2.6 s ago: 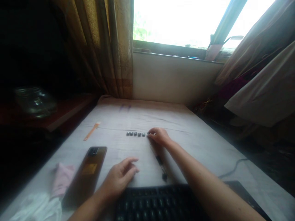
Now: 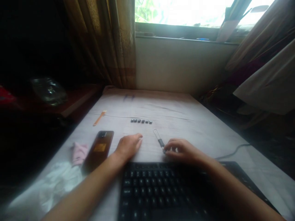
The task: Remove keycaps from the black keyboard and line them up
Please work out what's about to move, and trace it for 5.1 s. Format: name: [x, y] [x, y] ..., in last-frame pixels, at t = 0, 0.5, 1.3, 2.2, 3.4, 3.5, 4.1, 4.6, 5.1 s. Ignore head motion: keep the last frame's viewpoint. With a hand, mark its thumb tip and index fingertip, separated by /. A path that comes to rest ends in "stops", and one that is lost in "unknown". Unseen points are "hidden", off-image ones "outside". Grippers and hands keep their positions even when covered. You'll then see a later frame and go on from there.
wire keycap puller: [161, 142] [161, 142] [161, 142] [161, 142] [163, 139] [165, 137] [217, 145] [211, 144] [192, 150]
black keycap: [165, 151] [163, 130] [154, 122] stops
left hand: [140, 140]/[142, 138] [137, 131]/[138, 133] [136, 131]/[138, 130] [137, 130]/[139, 129] [138, 130]/[139, 130] [138, 130]/[139, 129] [139, 131]/[139, 129] [145, 134]/[144, 132] [144, 133]/[144, 132]
right hand: [166, 154]/[164, 154] [165, 131]/[162, 130] [154, 123]/[154, 122] [155, 123]/[155, 120] [164, 146]/[164, 146] [166, 143]/[165, 144] [214, 149]/[210, 146] [207, 144]/[204, 144] [186, 154]/[187, 151]

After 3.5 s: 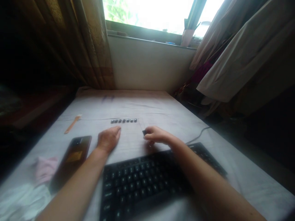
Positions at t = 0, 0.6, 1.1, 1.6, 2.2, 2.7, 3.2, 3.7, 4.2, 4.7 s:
wire keycap puller: [145, 133] [183, 132] [180, 132] [166, 141] [163, 147] [155, 148] [157, 150] [161, 149] [167, 137] [156, 122]
black keycap: hidden hidden hidden hidden hidden hidden hidden hidden [157, 149] [147, 135]
left hand: [119, 131]/[120, 130] [120, 131]/[120, 129] [126, 133]/[126, 132] [125, 133]/[125, 132] [125, 133]/[126, 131] [126, 133]/[126, 132] [125, 133]/[126, 132] [126, 133]/[127, 132] [126, 133]/[127, 132] [137, 136]/[139, 137]
right hand: [146, 139]/[145, 139] [181, 135]/[179, 133] [177, 132]/[176, 133] [162, 144]/[163, 142] [161, 150]/[158, 149] [155, 151]/[152, 152] [156, 150]/[154, 153] [158, 151]/[155, 151] [163, 141]/[162, 140] [152, 127]/[152, 126]

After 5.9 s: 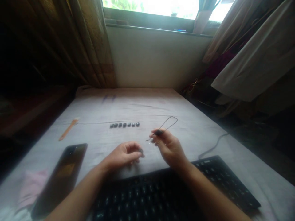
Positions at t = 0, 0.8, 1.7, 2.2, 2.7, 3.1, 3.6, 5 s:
wire keycap puller: [158, 133] [152, 157] [155, 154] [155, 154] [155, 154] [155, 154] [155, 154] [157, 151]
black keycap: [141, 151] [139, 147] [144, 126] [141, 125] stops
left hand: [142, 156]/[140, 153] [139, 151]/[139, 148] [138, 143]/[137, 138] [137, 143]/[138, 140] stops
right hand: [154, 137]/[151, 134] [147, 152]/[143, 146] [145, 127]/[143, 127] [142, 125]/[141, 124] [142, 125]/[141, 124] [143, 126]/[142, 124] [154, 135]/[152, 134] [167, 151]/[166, 152]

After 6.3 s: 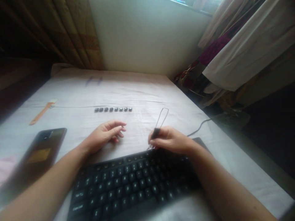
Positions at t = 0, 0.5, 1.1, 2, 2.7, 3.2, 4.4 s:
wire keycap puller: [156, 133] [159, 141] [153, 148] [151, 144] [160, 133] [161, 136] [157, 165]
black keycap: hidden hidden hidden hidden [151, 148] [147, 147] [137, 137]
left hand: [124, 128]/[126, 127] [124, 129]/[125, 126] [125, 129]/[125, 126] [125, 131]/[126, 128] [126, 134]/[128, 131] [148, 155]/[149, 149] [137, 142]/[138, 138]
right hand: [150, 144]/[150, 145] [152, 149]/[151, 150] [147, 153]/[146, 156] [146, 149]/[150, 155] [153, 138]/[152, 143] [153, 141]/[150, 144] [148, 150]/[145, 151]

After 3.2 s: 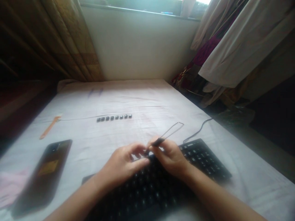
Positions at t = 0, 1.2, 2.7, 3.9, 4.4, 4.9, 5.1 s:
wire keycap puller: [158, 142] [158, 170] [151, 164] stops
black keycap: [146, 153] [137, 144] [134, 116] stops
left hand: [148, 161]/[149, 155] [137, 149]/[139, 144] [116, 131]/[119, 132] stops
right hand: [151, 146]/[148, 150] [148, 156]/[146, 157] [135, 117]/[134, 116] [138, 117]/[135, 113] [150, 147]/[142, 149] [150, 153]/[137, 160] [151, 154]/[140, 165]

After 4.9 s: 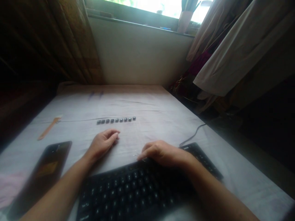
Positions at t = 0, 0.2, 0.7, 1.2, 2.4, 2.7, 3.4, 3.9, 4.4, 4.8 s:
wire keycap puller: [149, 166] [149, 165] [160, 133] [167, 141] [157, 149] [160, 149] [161, 148] [162, 149] [169, 136] [170, 138]
left hand: [118, 135]/[119, 134] [118, 134]/[119, 133] [118, 135]/[119, 134] [118, 136]/[118, 134] [119, 137]/[119, 134] [119, 138]/[119, 135] [121, 140]/[121, 137] [149, 214]/[152, 156] [150, 211]/[153, 157] [154, 175]/[154, 157]
right hand: [149, 155]/[137, 161] [151, 156]/[140, 166] [153, 138]/[150, 135] [160, 147]/[160, 149] [153, 157]/[155, 159] [156, 154]/[156, 158] [157, 156]/[157, 159] [158, 153]/[158, 157] [165, 139]/[162, 146] [165, 141]/[162, 147]

